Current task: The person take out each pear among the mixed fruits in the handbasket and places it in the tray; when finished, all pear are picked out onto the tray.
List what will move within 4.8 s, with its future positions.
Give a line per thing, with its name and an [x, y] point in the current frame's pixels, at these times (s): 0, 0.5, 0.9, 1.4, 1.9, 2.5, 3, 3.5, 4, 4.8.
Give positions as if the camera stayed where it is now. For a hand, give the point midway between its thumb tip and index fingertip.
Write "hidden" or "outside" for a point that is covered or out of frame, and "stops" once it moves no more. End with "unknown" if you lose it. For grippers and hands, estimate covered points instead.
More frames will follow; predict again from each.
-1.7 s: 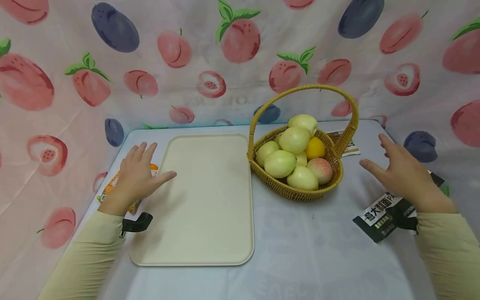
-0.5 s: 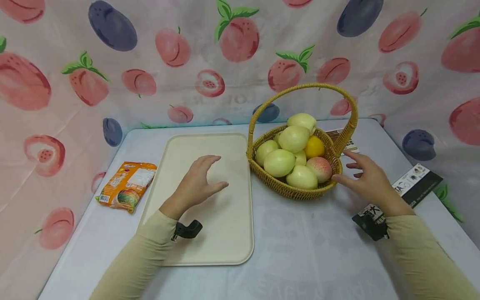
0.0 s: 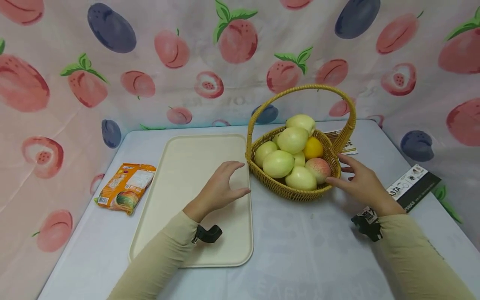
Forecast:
pale green pear: [278, 164] [278, 164] [278, 164] [279, 163] [280, 162] [278, 163] [272, 161] [259, 162] [234, 160] [187, 151]
left hand: [248, 177] [269, 176] [278, 170] [286, 161] [287, 160] [284, 161] [275, 159] [262, 160] [237, 158] [189, 148]

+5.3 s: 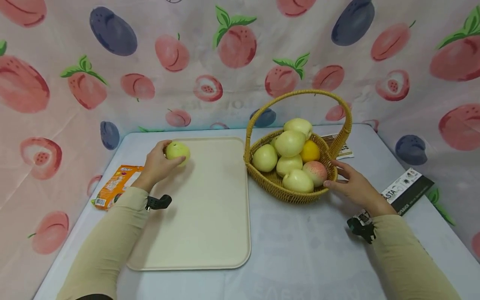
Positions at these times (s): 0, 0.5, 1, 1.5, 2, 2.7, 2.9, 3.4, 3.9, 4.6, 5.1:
pale green pear: [177, 153] [173, 152] [170, 150] [169, 147] [169, 144] [171, 139] stops
left hand: [180, 149] [174, 146] [171, 144] [168, 141] [167, 140] [166, 139] [166, 139] [171, 137] [194, 149] [226, 164] [252, 179]

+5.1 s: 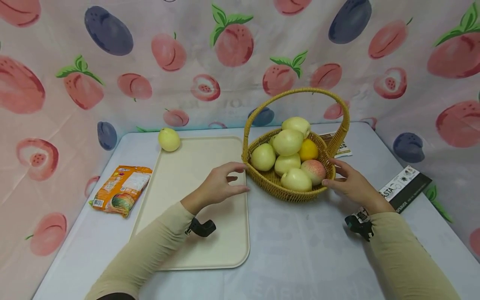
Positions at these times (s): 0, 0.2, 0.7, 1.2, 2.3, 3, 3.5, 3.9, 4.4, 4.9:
pale green pear: [288, 142] [288, 142] [288, 142] [288, 142] [290, 140] [284, 144] [283, 149] [281, 152] [281, 154] [279, 157]
left hand: [250, 179] [258, 179] [279, 164] [293, 146] [295, 136] [289, 141] [286, 146] [284, 149] [285, 151] [283, 154]

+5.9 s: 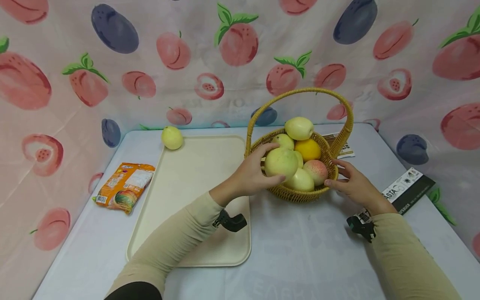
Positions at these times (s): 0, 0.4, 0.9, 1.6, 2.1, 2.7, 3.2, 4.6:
pale green pear: [281, 164] [269, 166] [246, 163] [216, 158] [210, 154] [208, 149] [211, 148] [218, 144]
left hand: [283, 160] [271, 162] [246, 160] [218, 155] [211, 151] [211, 147] [213, 145] [220, 138]

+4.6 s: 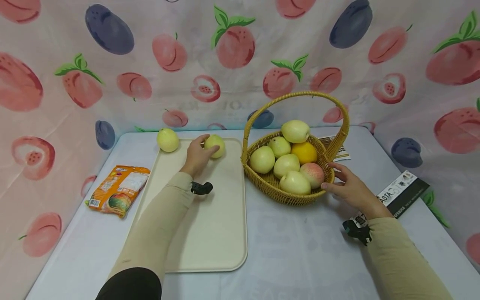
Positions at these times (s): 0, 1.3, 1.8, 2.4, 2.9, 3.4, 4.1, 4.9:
pale green pear: [215, 147] [215, 140] [204, 138] [205, 138] [210, 138] stops
left hand: [216, 140] [217, 134] [205, 133] [206, 133] [211, 133] [211, 134] [215, 149] [241, 170]

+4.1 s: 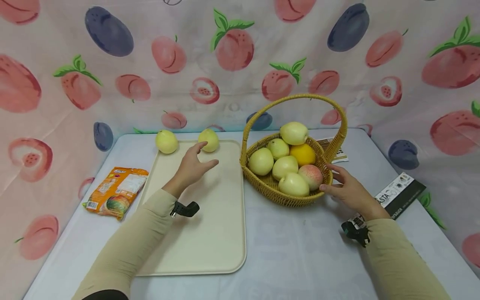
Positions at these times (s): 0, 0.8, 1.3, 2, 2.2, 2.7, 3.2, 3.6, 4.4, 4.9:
left hand: [214, 151] [240, 171] [265, 173] [288, 168] [293, 168] [296, 173] [300, 178] stops

